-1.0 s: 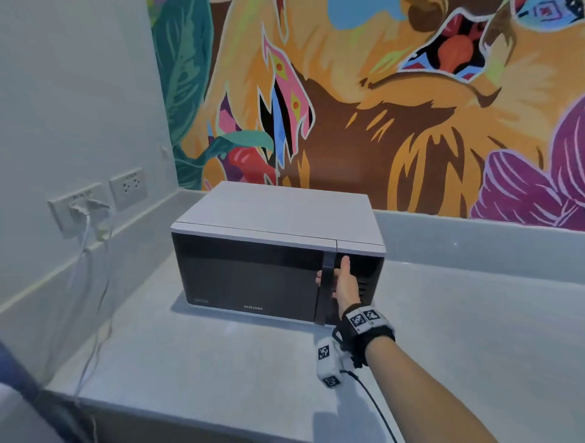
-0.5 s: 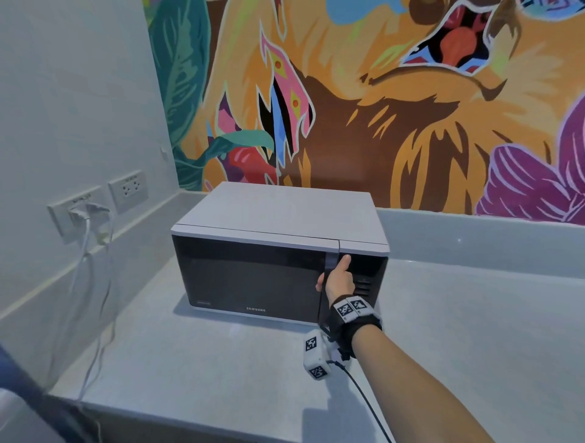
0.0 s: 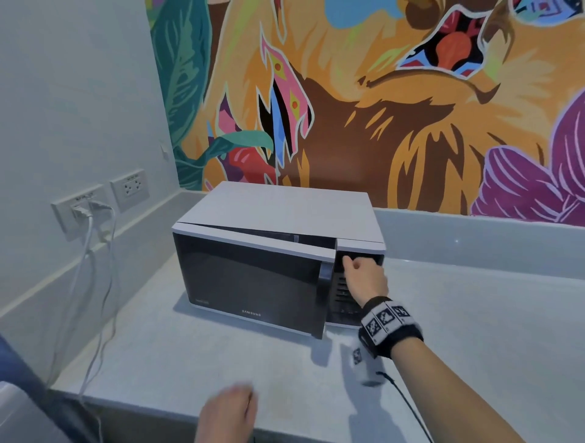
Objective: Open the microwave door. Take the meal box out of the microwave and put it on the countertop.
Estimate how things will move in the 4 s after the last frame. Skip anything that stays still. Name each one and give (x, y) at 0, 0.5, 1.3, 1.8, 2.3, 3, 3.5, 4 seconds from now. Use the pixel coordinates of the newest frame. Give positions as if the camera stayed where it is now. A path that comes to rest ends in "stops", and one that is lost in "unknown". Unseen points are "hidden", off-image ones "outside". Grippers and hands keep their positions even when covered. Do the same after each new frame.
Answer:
black microwave door: (251, 281) (245, 288) (136, 339) (146, 315) stops
white meal box: hidden hidden (268, 260) (271, 260) (269, 263) (311, 353) (439, 366) (439, 348)

